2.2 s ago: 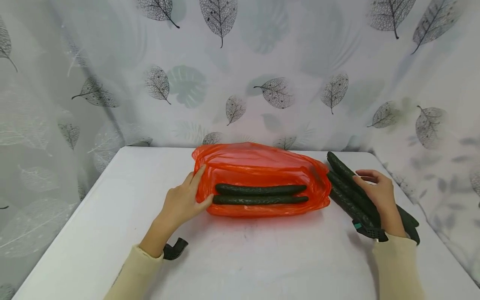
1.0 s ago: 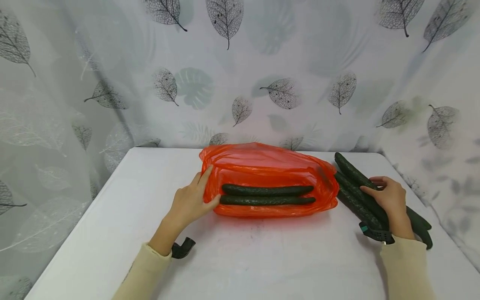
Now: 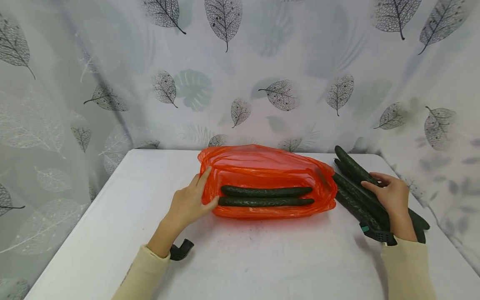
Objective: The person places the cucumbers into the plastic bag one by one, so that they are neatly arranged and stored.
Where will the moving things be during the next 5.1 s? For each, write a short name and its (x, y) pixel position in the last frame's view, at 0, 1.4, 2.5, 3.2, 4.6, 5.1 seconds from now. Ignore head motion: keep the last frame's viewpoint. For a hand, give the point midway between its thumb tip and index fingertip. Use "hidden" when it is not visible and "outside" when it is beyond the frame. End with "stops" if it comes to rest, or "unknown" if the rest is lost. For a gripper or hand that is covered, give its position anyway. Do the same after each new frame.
dark green cucumber: (377, 187) (354, 174) (325, 174) (301, 175) (268, 179) (263, 176)
right hand: (370, 178) (347, 168) (318, 171) (293, 173) (254, 178) (249, 175)

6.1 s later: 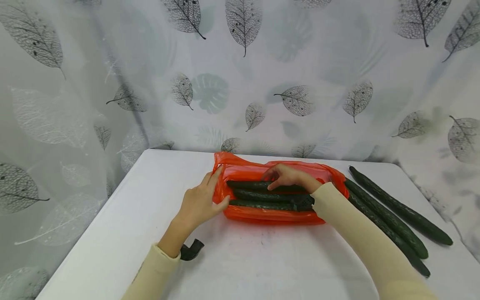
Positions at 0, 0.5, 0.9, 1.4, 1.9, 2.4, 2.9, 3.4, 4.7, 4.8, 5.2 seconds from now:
right hand: (266, 184) (269, 184) (268, 183) (272, 184) (280, 185) (293, 190) (306, 192) (325, 196) (366, 198) (365, 199) (363, 201)

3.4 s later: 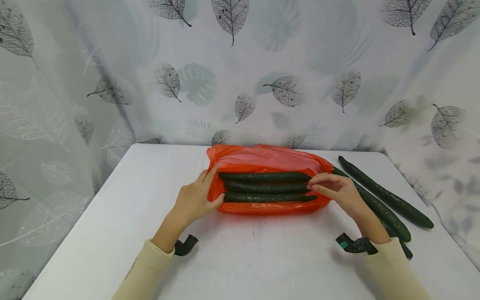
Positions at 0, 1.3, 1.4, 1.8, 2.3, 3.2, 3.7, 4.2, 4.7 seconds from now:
dark green cucumber: (373, 220) (373, 220) (373, 220) (373, 220) (373, 220) (367, 212) (368, 211) (370, 206) (373, 204)
right hand: (315, 186) (354, 186) (353, 187) (351, 189) (347, 191) (344, 192) (345, 194) (349, 193) (353, 192)

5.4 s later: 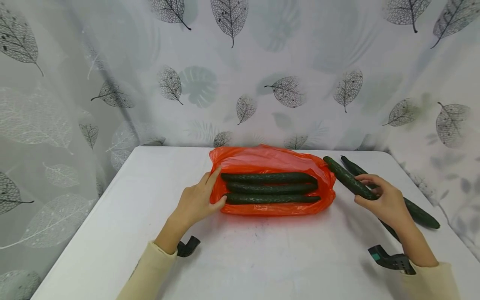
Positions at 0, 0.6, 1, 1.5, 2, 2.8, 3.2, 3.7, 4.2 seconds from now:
dark green cucumber: (376, 199) (381, 200) (372, 195) (351, 191) (330, 185) (305, 184) (296, 184) (283, 187) (274, 185)
right hand: (359, 188) (364, 187) (355, 184) (335, 184) (316, 180) (289, 182) (279, 183) (268, 185) (258, 188)

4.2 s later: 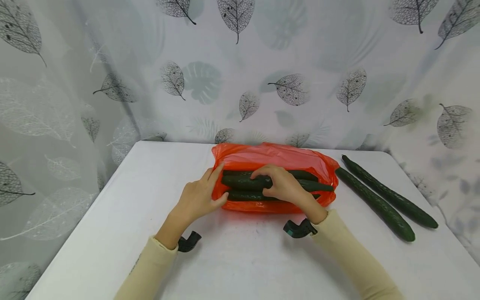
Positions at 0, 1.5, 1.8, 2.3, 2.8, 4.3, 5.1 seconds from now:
right hand: (260, 185) (255, 174) (257, 173) (259, 173) (262, 174) (279, 175) (309, 178)

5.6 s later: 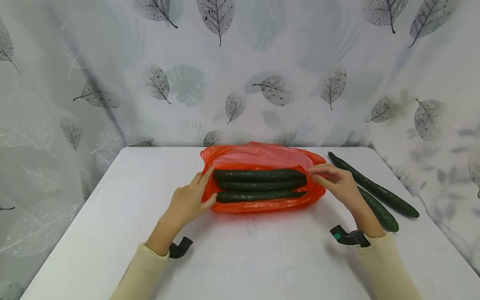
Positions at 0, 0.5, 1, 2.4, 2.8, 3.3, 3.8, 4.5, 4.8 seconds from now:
dark green cucumber: (363, 197) (363, 197) (363, 197) (360, 194) (361, 191) (361, 192) (363, 191) (366, 183) (367, 182)
right hand: (314, 175) (331, 174) (342, 175) (354, 184) (352, 186) (352, 187) (353, 186) (359, 180) (359, 178)

